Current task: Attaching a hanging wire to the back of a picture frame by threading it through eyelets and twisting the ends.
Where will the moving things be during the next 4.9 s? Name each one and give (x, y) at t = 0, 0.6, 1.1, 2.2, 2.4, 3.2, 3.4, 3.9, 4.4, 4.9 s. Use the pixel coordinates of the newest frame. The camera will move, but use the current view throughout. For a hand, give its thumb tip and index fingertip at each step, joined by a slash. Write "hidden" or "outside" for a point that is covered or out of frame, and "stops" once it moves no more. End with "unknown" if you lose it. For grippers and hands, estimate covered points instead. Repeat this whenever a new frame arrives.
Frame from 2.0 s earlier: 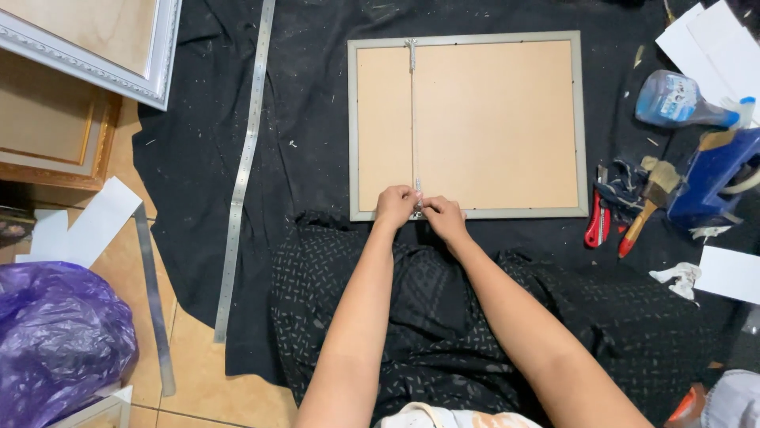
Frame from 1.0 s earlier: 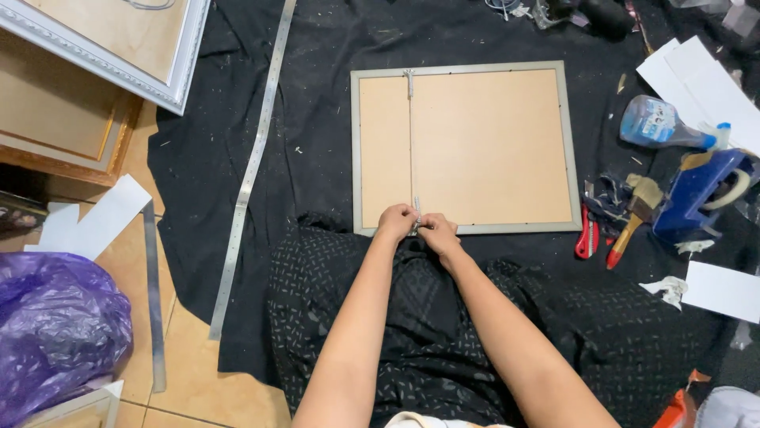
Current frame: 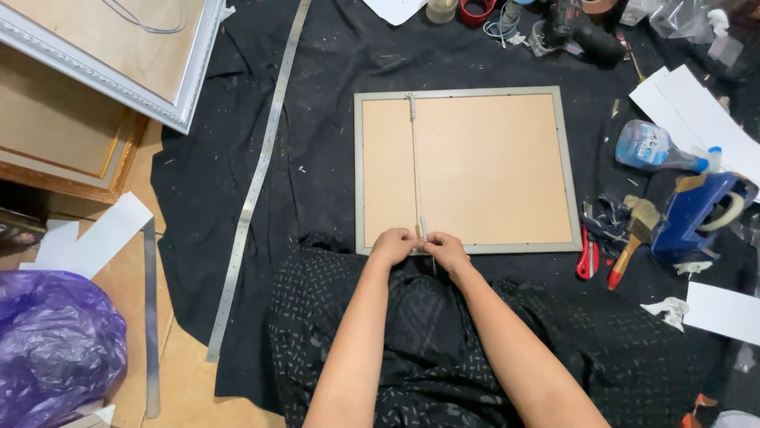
left hand: (415, 244)/(413, 245) (421, 235)/(416, 233) (420, 238)/(417, 233) (421, 236)/(419, 232) (418, 233)/(420, 231) (423, 232)/(420, 228) (420, 230)/(419, 227) (421, 230)/(418, 228) (423, 231)/(420, 227) (420, 219)/(418, 218)
right hand: (417, 244)/(421, 241) (422, 242)/(423, 242) (422, 243)/(423, 241) (426, 239)/(428, 236) (426, 242)/(426, 239) (421, 243)/(426, 238) (425, 239)/(427, 237) (429, 222)/(429, 226) (424, 239)/(425, 238) (421, 237)/(421, 236)

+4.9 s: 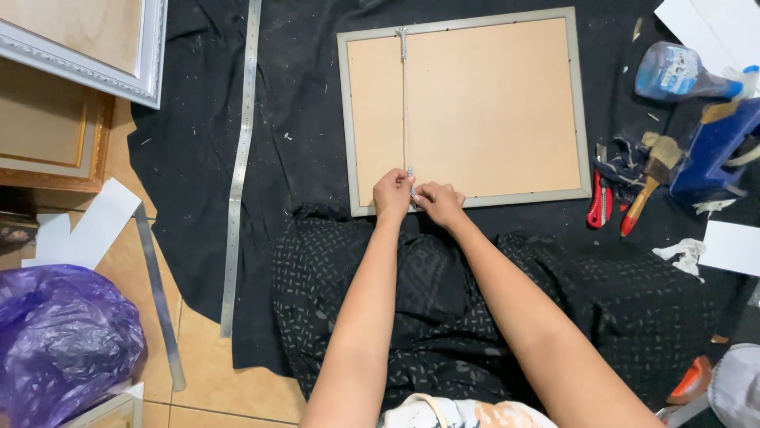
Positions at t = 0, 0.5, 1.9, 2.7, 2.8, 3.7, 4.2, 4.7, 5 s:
right hand: (415, 199)/(415, 197) (413, 199)/(412, 199) (420, 194)/(419, 192) (420, 191)/(423, 187) (420, 190)/(426, 184) (413, 202)/(420, 193) (419, 199)/(421, 196) (423, 192)/(423, 192) (421, 195)/(422, 185)

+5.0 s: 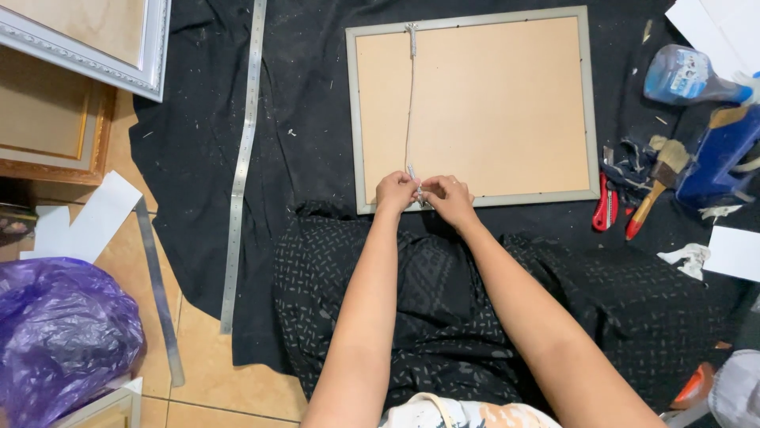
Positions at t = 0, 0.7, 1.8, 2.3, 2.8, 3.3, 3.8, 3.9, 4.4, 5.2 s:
left hand: (415, 185)/(414, 184) (415, 183)/(413, 184) (421, 186)/(417, 185) (423, 187)/(419, 186) (420, 186)/(417, 185) (422, 204)/(419, 197) stops

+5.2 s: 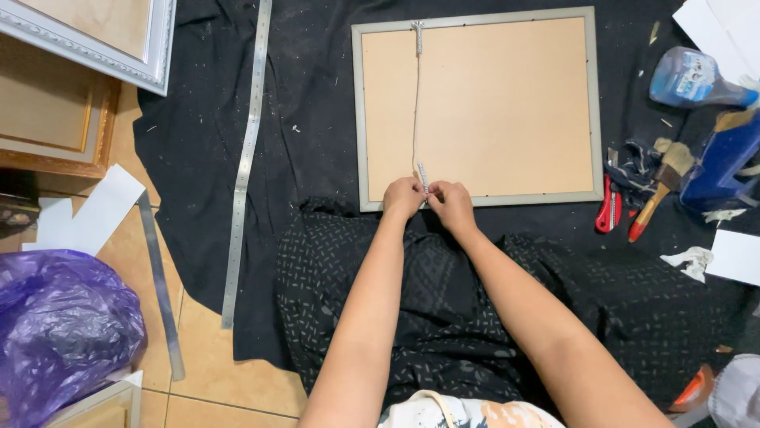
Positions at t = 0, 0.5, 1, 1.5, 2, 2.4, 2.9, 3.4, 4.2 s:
left hand: (422, 198)/(423, 197) (419, 191)/(418, 188) (425, 201)/(415, 196) (415, 190)/(412, 192) (417, 187)/(416, 194) (410, 178)/(411, 180) (423, 187)/(421, 179) (424, 182)/(422, 179) (419, 161)/(418, 160)

